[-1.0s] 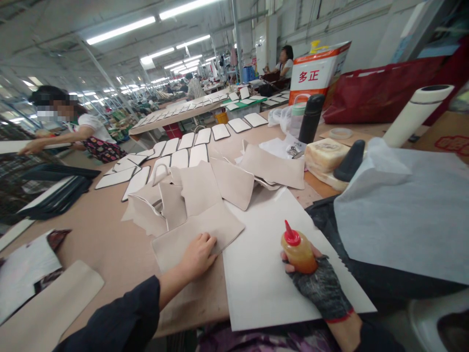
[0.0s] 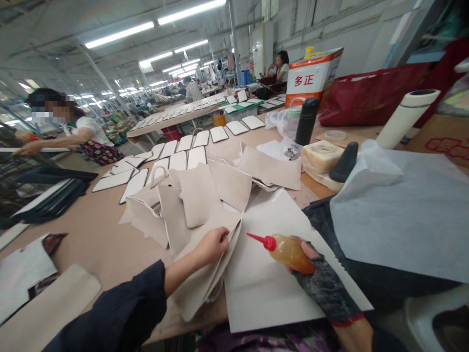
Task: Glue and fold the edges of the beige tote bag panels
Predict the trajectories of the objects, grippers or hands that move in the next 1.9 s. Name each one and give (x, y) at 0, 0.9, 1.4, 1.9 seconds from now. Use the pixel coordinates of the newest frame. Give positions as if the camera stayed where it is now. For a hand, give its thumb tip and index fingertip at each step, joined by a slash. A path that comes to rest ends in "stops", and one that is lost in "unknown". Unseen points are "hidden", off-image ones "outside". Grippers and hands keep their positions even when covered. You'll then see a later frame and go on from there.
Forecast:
glue squeeze bottle with red nozzle: (290, 252) (287, 230) (286, 230) (287, 252)
beige tote bag panel: (209, 271) (224, 269) stops
left hand: (226, 241)/(232, 238) (242, 244)/(249, 241) stops
right hand: (303, 244)/(295, 237) (295, 226)/(298, 219) (293, 226)/(294, 218) (295, 245)/(296, 240)

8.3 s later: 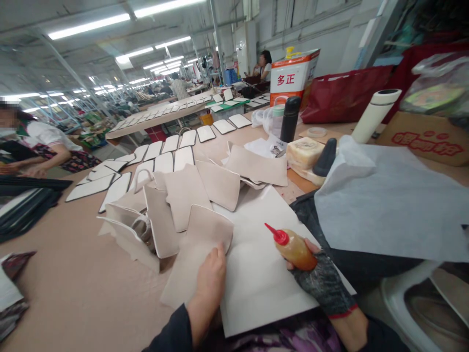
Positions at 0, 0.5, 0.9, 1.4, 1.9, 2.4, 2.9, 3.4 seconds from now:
glue squeeze bottle with red nozzle: (295, 249) (297, 248) (296, 249) (279, 240) (261, 229) (260, 223) (263, 227) (266, 243)
beige tote bag panel: (198, 256) (205, 267) (210, 277) (205, 269) (208, 269) stops
right hand: (303, 243)/(294, 238) (305, 240)/(294, 234) (305, 243)/(296, 238) (289, 231)/(289, 221) (268, 226)/(269, 219) (266, 223)/(267, 215) (269, 224)/(271, 217) (273, 239)/(273, 231)

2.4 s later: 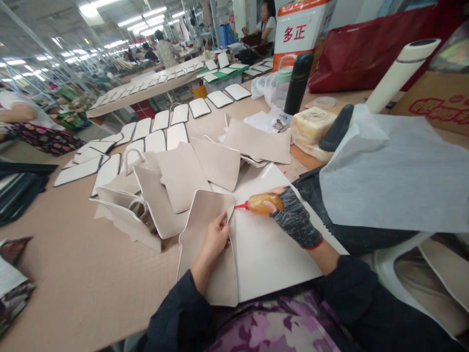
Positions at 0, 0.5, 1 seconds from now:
glue squeeze bottle with red nozzle: (263, 203) (266, 207) (270, 224)
right hand: (270, 203)/(270, 195) (272, 205)/(275, 197) (276, 220)/(277, 212)

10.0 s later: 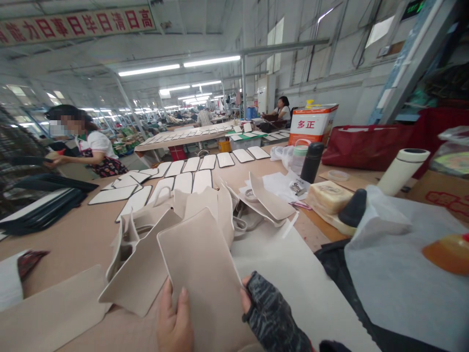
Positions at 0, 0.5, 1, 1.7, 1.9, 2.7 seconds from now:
beige tote bag panel: (205, 282) (220, 289) (249, 315) (251, 317) (252, 316) (254, 320)
left hand: (183, 288)/(173, 275) (195, 295)/(177, 276) (225, 285)/(234, 278) (224, 284)/(229, 286) (233, 283)/(237, 281) (240, 280)/(244, 282)
right hand: (246, 288)/(239, 286) (251, 270)/(244, 269) (257, 271)/(253, 271) unknown

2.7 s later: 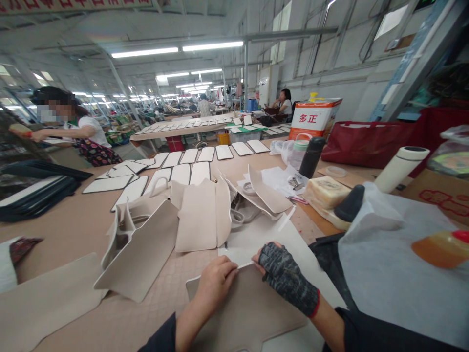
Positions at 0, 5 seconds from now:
beige tote bag panel: (248, 308) (234, 294)
left hand: (235, 270)/(239, 272) (170, 268)/(178, 256)
right hand: (258, 262)/(256, 264) (304, 250)/(298, 242)

